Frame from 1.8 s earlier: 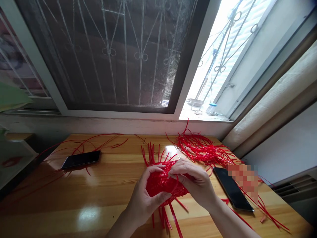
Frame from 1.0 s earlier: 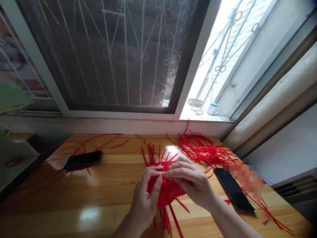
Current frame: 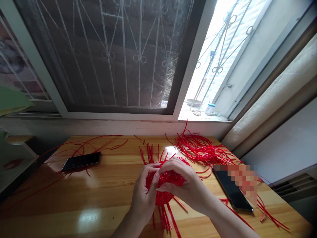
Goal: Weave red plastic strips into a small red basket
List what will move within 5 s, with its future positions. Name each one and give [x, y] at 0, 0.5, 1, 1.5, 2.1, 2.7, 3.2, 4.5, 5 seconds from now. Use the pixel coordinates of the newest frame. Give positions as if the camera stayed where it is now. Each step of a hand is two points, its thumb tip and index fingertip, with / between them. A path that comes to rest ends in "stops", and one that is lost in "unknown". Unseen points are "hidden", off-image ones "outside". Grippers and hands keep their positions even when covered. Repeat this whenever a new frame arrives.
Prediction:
red woven plastic basket: [166, 184] [164, 184] [164, 183] [165, 182] [168, 179] [159, 167] [156, 173] [145, 168] [146, 167]
left hand: [158, 174]/[161, 173] [158, 170]/[159, 166] [156, 170]/[159, 169] [157, 169]/[160, 169] [172, 201]/[158, 160] [162, 177]/[147, 163] [163, 186]/[158, 164] unknown
right hand: [158, 183]/[160, 178] [158, 172]/[161, 179] [157, 175]/[161, 177] [161, 178]/[159, 173] [177, 167]/[174, 168] [185, 170]/[185, 174] [161, 178]/[162, 180] [152, 161]/[146, 161] [152, 155]/[144, 149]

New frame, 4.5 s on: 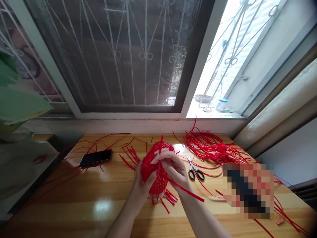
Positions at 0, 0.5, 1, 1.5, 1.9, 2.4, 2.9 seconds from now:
red woven plastic basket: [156, 168] [156, 166] [156, 162] [155, 157] [154, 156] [158, 179] [156, 178]
right hand: [163, 162]/[157, 161] [161, 155]/[154, 149] [163, 153]/[155, 149] [169, 147]/[163, 145] [169, 143]/[165, 136] [173, 154]/[172, 140] [165, 152]/[166, 142]

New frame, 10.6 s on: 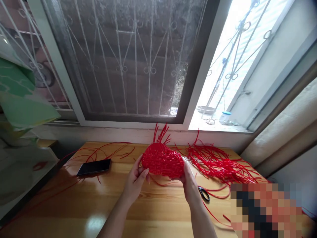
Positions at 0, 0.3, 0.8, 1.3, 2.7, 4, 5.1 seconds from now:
red woven plastic basket: [162, 162] [162, 161] [167, 177] [162, 183] [162, 186] [158, 185] [160, 184]
left hand: [149, 167]/[145, 154] [144, 160]/[137, 149] [148, 162]/[146, 154] [160, 185]/[153, 165] [157, 187]/[154, 171] [154, 183]/[153, 172] [156, 186]/[156, 169]
right hand: [185, 164]/[177, 155] [178, 170]/[180, 156] [187, 182]/[186, 157] [177, 172]/[178, 162] [180, 180]/[173, 175] [174, 178]/[167, 176] [176, 175]/[169, 172]

